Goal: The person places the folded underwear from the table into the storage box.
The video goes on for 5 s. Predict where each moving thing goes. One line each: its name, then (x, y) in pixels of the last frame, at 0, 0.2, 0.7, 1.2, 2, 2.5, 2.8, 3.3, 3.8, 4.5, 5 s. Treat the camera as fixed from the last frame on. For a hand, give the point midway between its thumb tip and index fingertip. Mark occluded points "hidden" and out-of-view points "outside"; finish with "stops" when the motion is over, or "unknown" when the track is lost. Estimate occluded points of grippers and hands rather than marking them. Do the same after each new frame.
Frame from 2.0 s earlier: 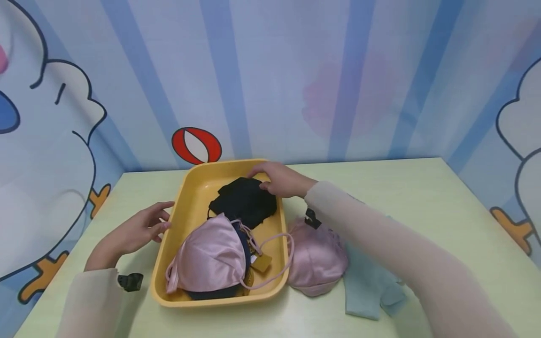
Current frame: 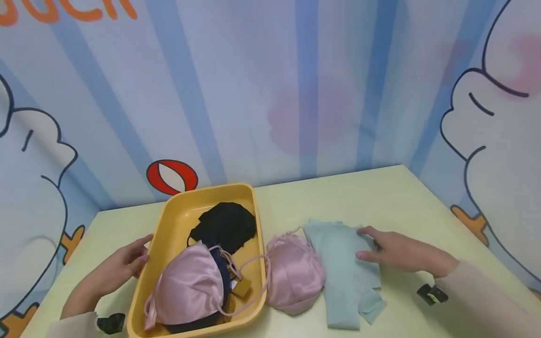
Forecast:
light mint-green folded bra: (347, 266) (347, 266) (345, 262) (344, 256) (341, 196) (323, 169) (312, 166) (282, 150) (239, 155) (216, 206) (216, 218)
right hand: (348, 237) (349, 236) (349, 236) (350, 233) (356, 187) (341, 166) (329, 163) (305, 150) (260, 157) (229, 195) (232, 210)

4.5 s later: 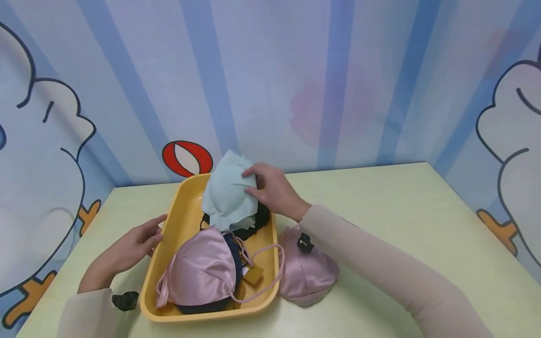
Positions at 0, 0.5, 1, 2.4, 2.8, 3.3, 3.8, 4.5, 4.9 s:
light mint-green folded bra: (231, 192) (229, 205) stops
pink satin bra with lace trim: (308, 267) (308, 267) (308, 267) (308, 267) (307, 266) (305, 263) (307, 250) (317, 191) (316, 171)
right hand: (245, 183) (246, 198) (261, 187) (306, 234) (302, 239) (299, 243) (304, 233) (328, 189) (328, 170)

